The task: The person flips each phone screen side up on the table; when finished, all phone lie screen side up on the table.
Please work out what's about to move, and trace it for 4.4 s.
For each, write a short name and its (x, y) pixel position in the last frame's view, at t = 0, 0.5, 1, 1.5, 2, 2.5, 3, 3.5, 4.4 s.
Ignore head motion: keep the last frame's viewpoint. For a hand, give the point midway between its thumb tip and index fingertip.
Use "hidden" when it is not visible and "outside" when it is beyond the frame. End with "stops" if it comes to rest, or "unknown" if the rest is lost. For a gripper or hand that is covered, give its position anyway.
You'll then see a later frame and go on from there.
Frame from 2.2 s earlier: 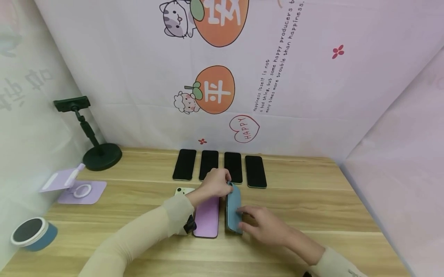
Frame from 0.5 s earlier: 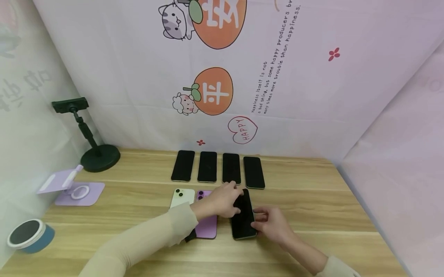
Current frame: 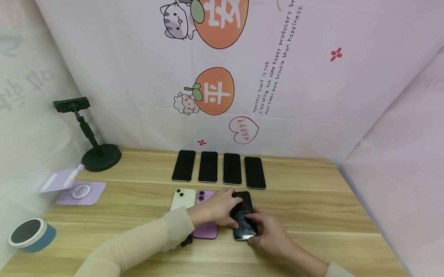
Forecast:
left hand: (245, 214) (244, 214) (246, 210) (221, 202) (205, 207) (212, 200) (218, 195) (213, 187) (209, 188)
right hand: (251, 230) (249, 230) (249, 225) (228, 219) (209, 226) (209, 229) (209, 227) (211, 224) (210, 219)

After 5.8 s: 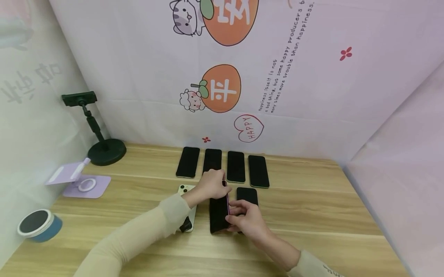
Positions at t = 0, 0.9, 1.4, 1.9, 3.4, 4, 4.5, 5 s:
left hand: (232, 186) (222, 207) (221, 208) (222, 206) (185, 201) (191, 195) (190, 186) (188, 187)
right hand: (231, 211) (228, 224) (223, 228) (223, 226) (187, 222) stops

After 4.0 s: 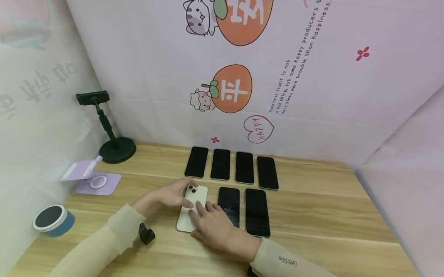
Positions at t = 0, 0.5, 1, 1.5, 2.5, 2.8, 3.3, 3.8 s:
pale yellow smartphone: (192, 209) (193, 206) (193, 205) (191, 204) (198, 202) stops
left hand: (200, 195) (199, 186) (197, 187) (194, 185) (211, 181) (213, 182) (214, 183) (203, 201)
right hand: (194, 222) (195, 221) (196, 220) (198, 217) (209, 203) (207, 206) (211, 207) (210, 209)

